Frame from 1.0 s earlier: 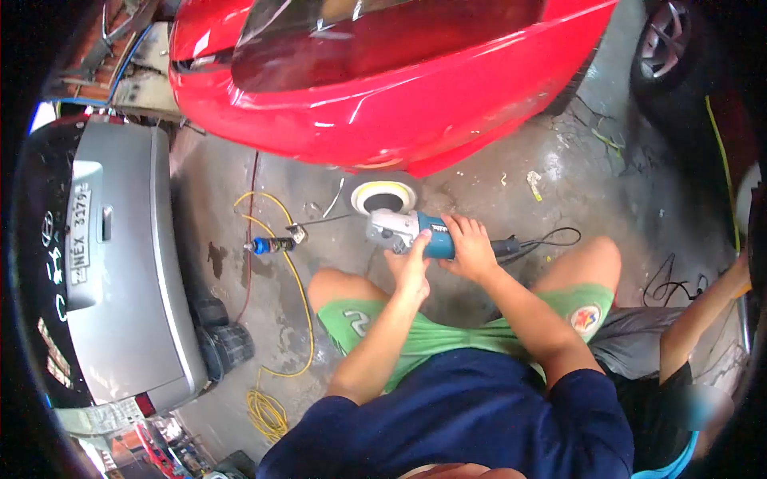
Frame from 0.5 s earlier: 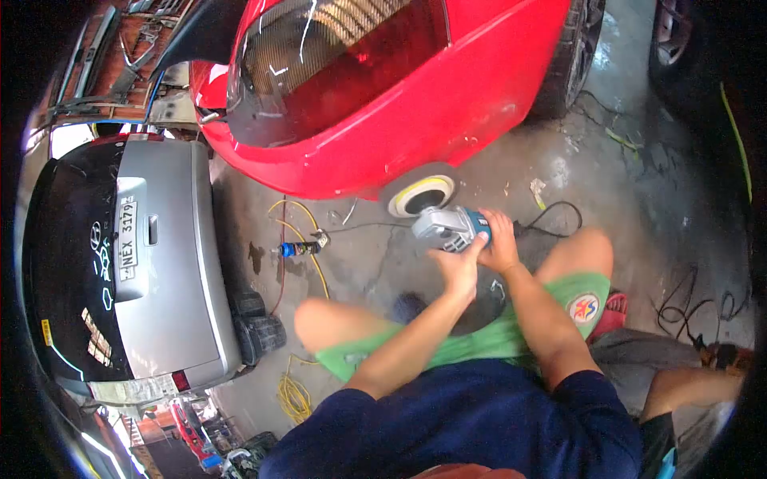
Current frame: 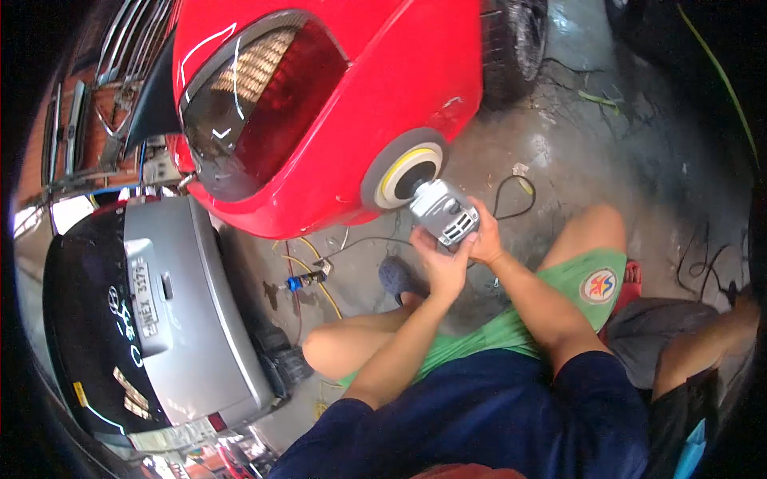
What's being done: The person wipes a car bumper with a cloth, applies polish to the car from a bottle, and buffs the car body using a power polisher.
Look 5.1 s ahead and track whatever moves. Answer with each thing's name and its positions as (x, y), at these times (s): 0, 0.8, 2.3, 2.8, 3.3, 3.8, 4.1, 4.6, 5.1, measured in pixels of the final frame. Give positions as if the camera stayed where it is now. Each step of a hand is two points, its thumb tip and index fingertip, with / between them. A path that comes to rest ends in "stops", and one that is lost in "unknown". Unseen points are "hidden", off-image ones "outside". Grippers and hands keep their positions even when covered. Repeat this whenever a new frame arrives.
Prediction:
teal and silver power polisher: (434, 206) (458, 177) (502, 113) (380, 257) (491, 154) (410, 242) (450, 205) (438, 213) (465, 187)
left hand: (471, 236)/(426, 223) (488, 221)/(449, 198) (540, 174)/(479, 139) (430, 277)/(409, 261) (512, 199)/(472, 171) (450, 265)/(407, 250) (483, 239)/(446, 213) (480, 248)/(454, 224) (486, 225)/(449, 196)
right hand: (450, 243)/(466, 198) (454, 237)/(454, 205) (495, 179)/(511, 148) (416, 277)/(418, 238) (479, 200)/(493, 176) (428, 278)/(437, 249) (456, 246)/(468, 221) (463, 254)/(474, 227) (461, 227)/(475, 205)

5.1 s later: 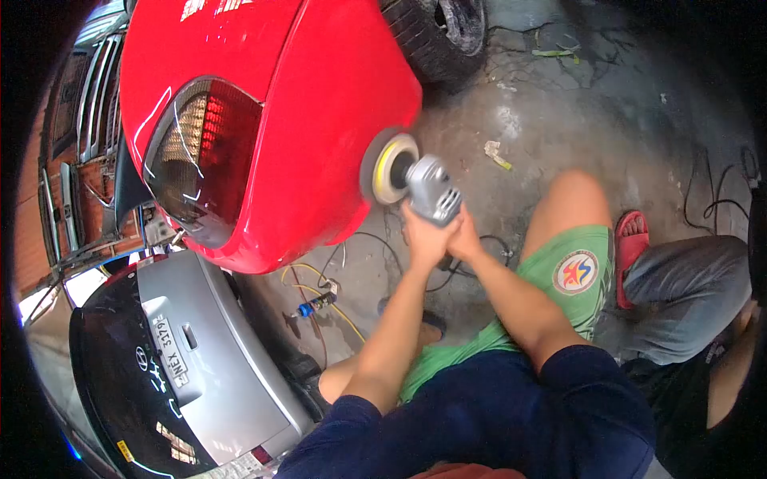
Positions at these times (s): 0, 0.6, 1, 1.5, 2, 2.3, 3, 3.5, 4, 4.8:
teal and silver power polisher: (427, 183) (420, 207) (412, 219) (444, 147) (416, 118) (339, 210) (264, 324) (255, 343) (271, 295) (376, 114)
left hand: (456, 217)/(412, 197) (439, 243)/(402, 225) (430, 253)/(395, 237) (461, 188)/(421, 163) (451, 180)/(391, 150) (383, 274)/(323, 232) (294, 367)/(303, 310) (273, 378)/(290, 325) (315, 339)/(324, 290) (429, 188)/(338, 152)
right hand: (433, 225)/(444, 199) (410, 251)/(407, 245) (405, 257)/(399, 259) (434, 187)/(429, 188) (419, 189)/(435, 154) (367, 297)/(369, 239) (324, 376)/(292, 316) (315, 388)/(282, 333) (340, 366)/(314, 294) (424, 228)/(441, 158)

